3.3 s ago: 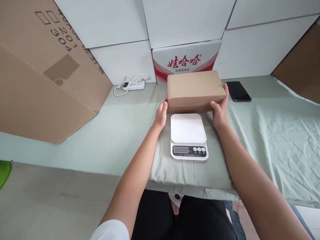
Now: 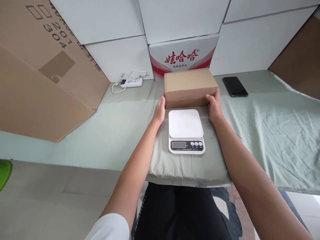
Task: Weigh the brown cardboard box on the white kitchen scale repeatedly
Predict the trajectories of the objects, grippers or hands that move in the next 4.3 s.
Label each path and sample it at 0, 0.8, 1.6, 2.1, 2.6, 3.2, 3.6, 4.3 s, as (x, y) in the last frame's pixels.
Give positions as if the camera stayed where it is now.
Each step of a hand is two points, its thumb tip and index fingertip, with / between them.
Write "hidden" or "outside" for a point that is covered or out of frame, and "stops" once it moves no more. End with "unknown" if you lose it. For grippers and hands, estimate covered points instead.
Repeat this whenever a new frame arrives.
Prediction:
small brown cardboard box: (190, 88) (196, 83) (197, 109) (198, 80) (188, 87) (190, 88) (189, 88) (196, 102)
left hand: (162, 95)/(167, 92) (159, 106)/(163, 92) (152, 130)/(155, 111) (152, 104)/(162, 92) (160, 95)/(166, 92) (164, 96)/(167, 94) unknown
right hand: (205, 96)/(208, 85) (215, 105)/(228, 79) (222, 128)/(241, 103) (225, 99)/(239, 70) (204, 96)/(214, 77) (204, 94)/(214, 79) (203, 95)/(211, 81) (214, 124)/(234, 97)

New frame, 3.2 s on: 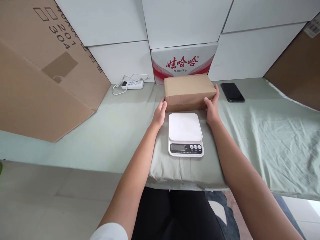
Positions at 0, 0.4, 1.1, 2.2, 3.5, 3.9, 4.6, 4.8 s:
small brown cardboard box: (190, 92) (189, 92) (197, 106) (198, 84) (190, 92) stops
right hand: (203, 99)/(213, 85) (203, 99)/(211, 86) (213, 128)/(232, 103) (221, 98)/(231, 74) (204, 98)/(208, 87) (203, 98)/(205, 88) (209, 98)/(211, 88) (209, 98)/(210, 90)

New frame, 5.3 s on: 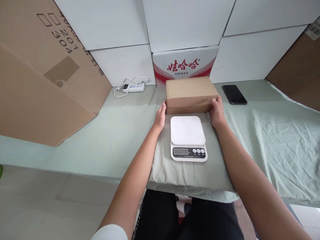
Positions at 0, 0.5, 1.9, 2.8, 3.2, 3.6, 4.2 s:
small brown cardboard box: (191, 95) (191, 95) (190, 99) (190, 98) (191, 97) (193, 92) (197, 114)
left hand: (164, 101)/(168, 99) (164, 101)/(169, 99) (163, 107)/(168, 103) (164, 106)/(168, 103) (166, 104)/(168, 101) (163, 104)/(167, 97) (160, 133)/(165, 119)
right hand: (210, 100)/(209, 94) (211, 100)/(207, 93) (206, 105)/(215, 89) (207, 104)/(213, 89) (207, 103)/(215, 88) (211, 102)/(224, 83) (219, 130)/(234, 110)

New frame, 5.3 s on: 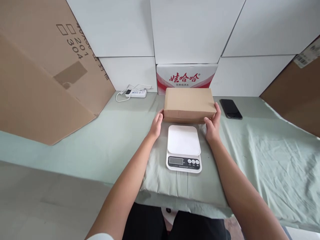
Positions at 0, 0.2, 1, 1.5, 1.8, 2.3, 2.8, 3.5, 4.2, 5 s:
small brown cardboard box: (190, 105) (191, 107) (190, 107) (191, 107) (191, 106) (191, 106) (191, 105) (192, 100) (193, 122) (196, 97)
left hand: (161, 111)/(166, 108) (164, 112)/(169, 109) (164, 113)/(168, 109) (165, 114)/(168, 110) (165, 114)/(169, 110) (167, 113)/(169, 109) (167, 113)/(169, 109) (165, 114)/(167, 107) (155, 137)/(160, 130) (160, 108)/(167, 105)
right hand: (204, 118)/(215, 102) (204, 118)/(216, 102) (208, 115)/(216, 103) (207, 117)/(210, 106) (206, 117)/(209, 106) (205, 116)/(209, 105) (207, 116)/(214, 105) (206, 118)/(221, 99) (212, 144)/(227, 126) (213, 114)/(228, 92)

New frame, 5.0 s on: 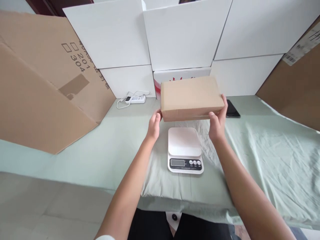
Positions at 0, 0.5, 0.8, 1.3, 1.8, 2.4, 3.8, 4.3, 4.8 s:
small brown cardboard box: (191, 99) (187, 109) (187, 108) (188, 107) (188, 102) (194, 126) (186, 108) (185, 107) (194, 104)
right hand: (209, 114)/(221, 92) (200, 117)/(209, 103) (200, 116)/(208, 102) (199, 115)/(206, 104) (200, 117)/(211, 99) (212, 148)/(228, 124) (200, 112)/(205, 101) (201, 113)/(206, 101) (213, 124)/(225, 98)

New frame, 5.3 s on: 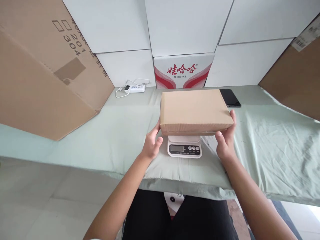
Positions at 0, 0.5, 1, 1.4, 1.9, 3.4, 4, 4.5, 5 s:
small brown cardboard box: (194, 112) (194, 113) (194, 86) (189, 96) (187, 98) (188, 96) (199, 106) (192, 114) (191, 83)
left hand: (161, 136)/(167, 120) (154, 130)/(157, 116) (152, 103)/(163, 96) (159, 103)/(167, 100) (161, 103)/(169, 102) unknown
right hand: (214, 133)/(229, 109) (221, 133)/(233, 109) (217, 106)/(230, 81) (206, 105)/(213, 87) (201, 105)/(209, 90) (203, 103)/(204, 92) (215, 128)/(240, 101) (215, 133)/(230, 111) unknown

